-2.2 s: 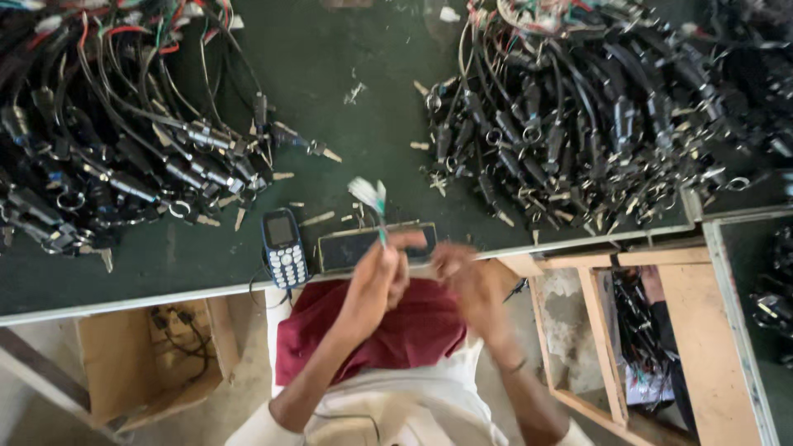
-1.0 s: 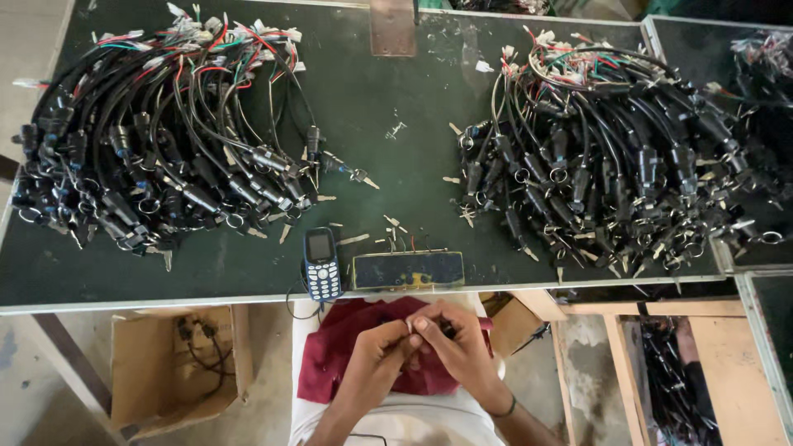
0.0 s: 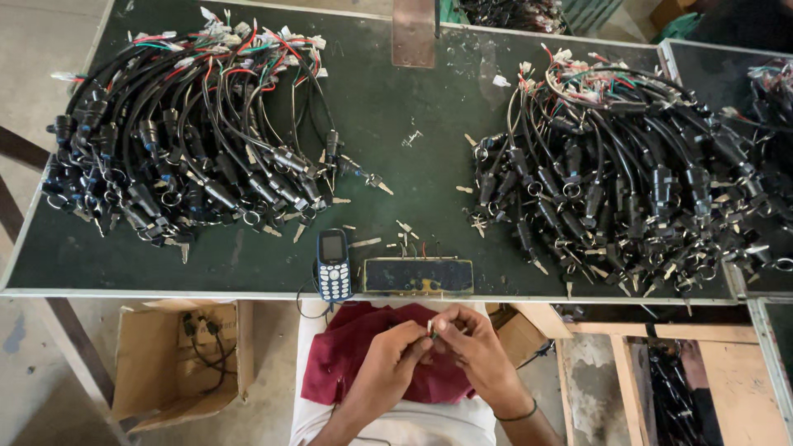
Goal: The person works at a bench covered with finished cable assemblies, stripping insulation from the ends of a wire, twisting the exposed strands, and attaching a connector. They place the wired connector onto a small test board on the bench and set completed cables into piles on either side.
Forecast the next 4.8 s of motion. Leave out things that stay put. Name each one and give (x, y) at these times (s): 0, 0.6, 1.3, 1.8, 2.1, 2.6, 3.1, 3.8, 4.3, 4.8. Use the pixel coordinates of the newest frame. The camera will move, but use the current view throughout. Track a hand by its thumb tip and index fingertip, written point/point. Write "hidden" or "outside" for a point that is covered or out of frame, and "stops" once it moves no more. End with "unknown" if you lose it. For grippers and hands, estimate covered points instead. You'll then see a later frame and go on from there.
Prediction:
black ignition switch with cable: (431, 343) (425, 350) (434, 340) (434, 346) (402, 349) (399, 304) (402, 237) (289, 257) (345, 251) (351, 253)
pair of black-headed keys on a ring: hidden hidden hidden hidden hidden (447, 364) (460, 354) (517, 323) (461, 311) (455, 324)
left hand: (427, 342)/(430, 348) (425, 348)/(427, 359) (426, 335)/(433, 344) (421, 330)/(431, 347) (364, 283)/(384, 291) (335, 293)/(277, 242) (447, 335)/(461, 315) (339, 288)/(357, 257) (363, 285)/(393, 260) (393, 299)/(407, 277)
right hand: (437, 324)/(435, 329) (430, 330)/(429, 334) (448, 323)/(443, 325) (468, 325)/(447, 307) (411, 388)/(402, 383) (441, 365)/(427, 371) (462, 357)/(446, 360) (515, 331)/(498, 315) (447, 308)/(452, 286) (437, 323)/(444, 275)

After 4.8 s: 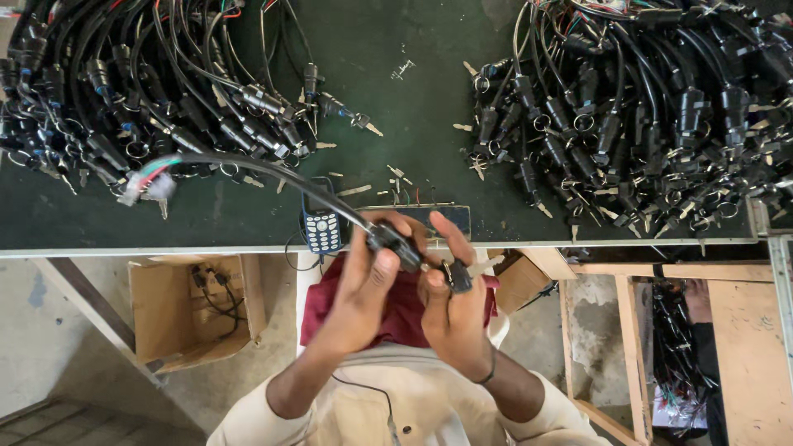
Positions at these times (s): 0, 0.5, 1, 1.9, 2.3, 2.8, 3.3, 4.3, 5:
black ignition switch with cable: (337, 204) (351, 199) (359, 209) (299, 69) stops
black ignition switch with cable: hidden hidden hidden hidden outside (545, 196) (426, 289) (440, 305) (436, 307)
pair of black-headed keys on a ring: (451, 274) (438, 279) (432, 282) (313, 116) stops
left hand: (382, 252)/(399, 228) (391, 255)/(413, 238) (384, 218)/(397, 232) (350, 245)/(354, 234) (429, 318)/(439, 307) (407, 247)/(408, 208) (429, 273)/(434, 288) (444, 277)/(453, 282) (447, 296)/(449, 304)
right hand: (431, 274)/(440, 223) (426, 280)/(436, 227) (419, 286)/(410, 295) (625, 145)/(618, 138) (613, 40)/(638, 7) (501, 211)/(514, 195) (451, 249)/(436, 240) (495, 281)/(493, 278) (448, 274)/(443, 275)

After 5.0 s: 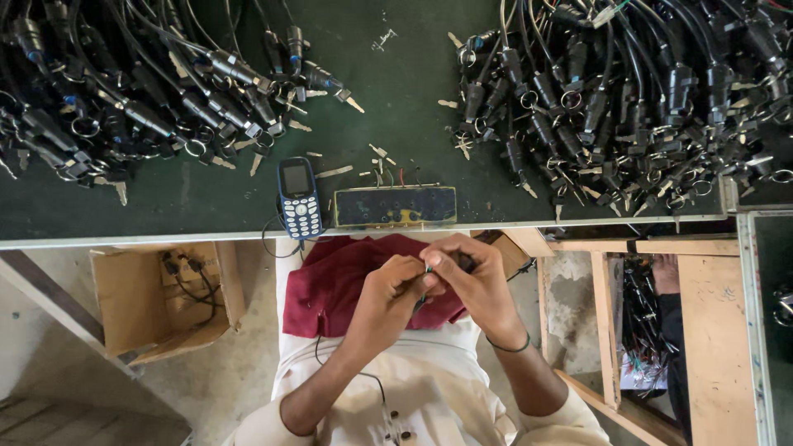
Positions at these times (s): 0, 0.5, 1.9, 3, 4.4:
black ignition switch with cable: (424, 291) (424, 290) (416, 289) (413, 195) (390, 177)
pair of black-headed keys on a ring: hidden hidden hidden (459, 270) (495, 254)
left hand: (433, 278)/(435, 286) (425, 279)/(427, 284) (415, 276)/(420, 292) (435, 241)/(443, 221) (400, 200)/(406, 178)
right hand: (435, 256)/(429, 257) (429, 268)/(425, 271) (454, 263)/(430, 255) (450, 276)/(445, 284) (467, 247)/(484, 238)

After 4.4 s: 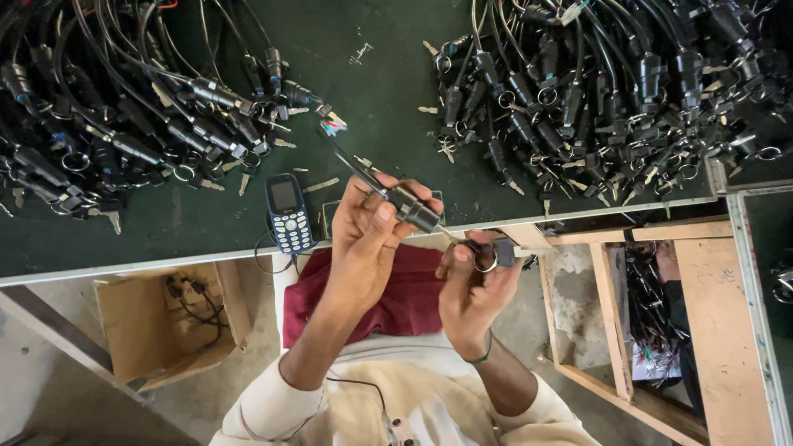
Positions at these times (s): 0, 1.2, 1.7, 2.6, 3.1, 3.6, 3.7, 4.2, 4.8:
black ignition switch with cable: (375, 186) (288, 45) (288, 45) (288, 45) (288, 45) (288, 45) (288, 45) (288, 45) hidden
black ignition switch with cable: hidden hidden outside (395, 265) (406, 293) (406, 290) (406, 291) (406, 313) (410, 309)
pair of black-headed keys on a ring: (486, 253) (277, 96) stops
left hand: (386, 207)/(391, 186) (338, 232)/(325, 204) (411, 292)/(418, 282) (398, 247)/(414, 246) (406, 276)/(415, 279) (405, 277)/(417, 270) (408, 278)/(417, 277) (420, 286)/(424, 301) (417, 289)/(422, 307)
right hand: (458, 248)/(475, 238) (673, 78)/(650, 84) outside (416, 273)/(407, 258) (439, 248)/(428, 254) (421, 257)/(411, 258) (417, 256)/(408, 260) (413, 272)/(405, 271) (414, 279)/(418, 284)

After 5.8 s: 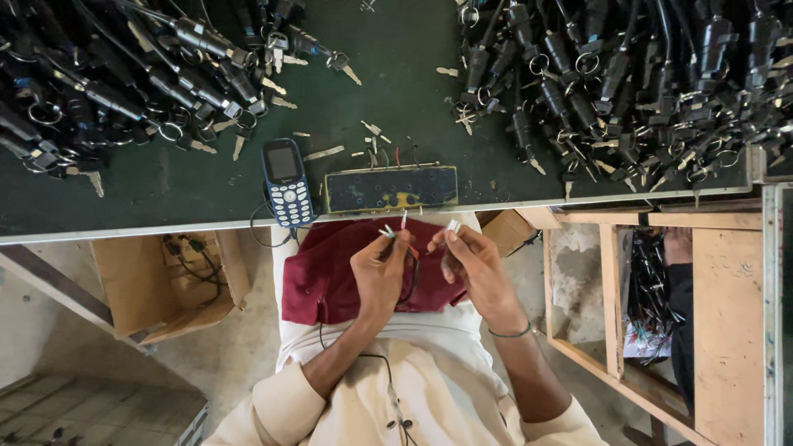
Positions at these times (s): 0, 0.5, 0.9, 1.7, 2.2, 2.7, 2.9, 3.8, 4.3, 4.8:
black ignition switch with cable: (410, 287) (407, 286) (406, 287) (400, 288) (403, 287) (407, 284) (404, 285) (400, 277) (397, 275) (387, 269)
left hand: (406, 234)/(411, 240) (403, 233)/(409, 237) (403, 235)/(408, 240) (401, 225)/(400, 233) (390, 226)/(387, 236) (395, 223)/(390, 238) (393, 216)/(385, 231) (384, 215)/(395, 230) (360, 219)/(364, 213) (434, 282)/(434, 265)
right hand: (453, 234)/(439, 243) (446, 232)/(438, 245) (442, 237)/(438, 253) (416, 217)/(412, 231) (408, 219)/(408, 231) (411, 217)/(411, 231) (412, 217)/(410, 230) (388, 267)/(381, 262) (437, 280)/(437, 260) (459, 274)/(464, 278)

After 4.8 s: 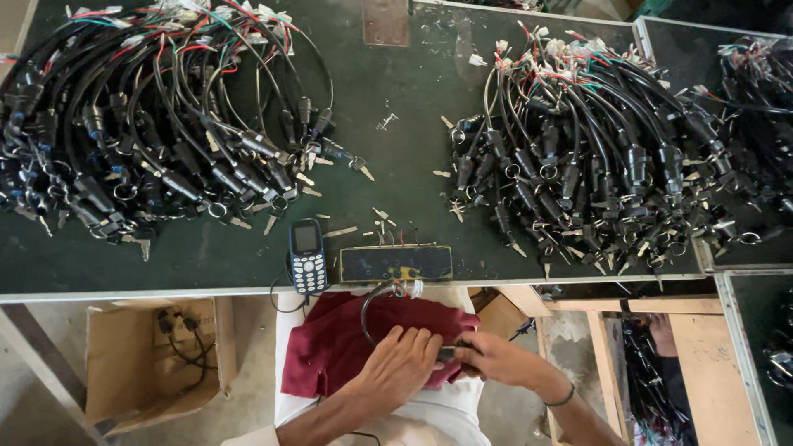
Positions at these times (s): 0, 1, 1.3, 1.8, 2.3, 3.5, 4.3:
black ignition switch with cable: (384, 347) (384, 347) (375, 342) (372, 345) (370, 341) stops
pair of black-headed keys on a ring: (468, 352) (473, 292) (450, 299) (467, 316) (463, 314) (471, 314) (460, 319)
left hand: (430, 360)/(430, 342) (440, 350)/(442, 325) (437, 331)/(432, 325) (445, 355)/(416, 346) (445, 346)/(415, 340) (450, 338)/(422, 340) (437, 330)/(420, 329)
right hand: (455, 354)/(459, 360) (471, 301)/(479, 276) (446, 310)/(454, 274) (456, 331)/(456, 316) (454, 326)/(452, 310) (471, 323)/(469, 309) (455, 323)/(459, 309)

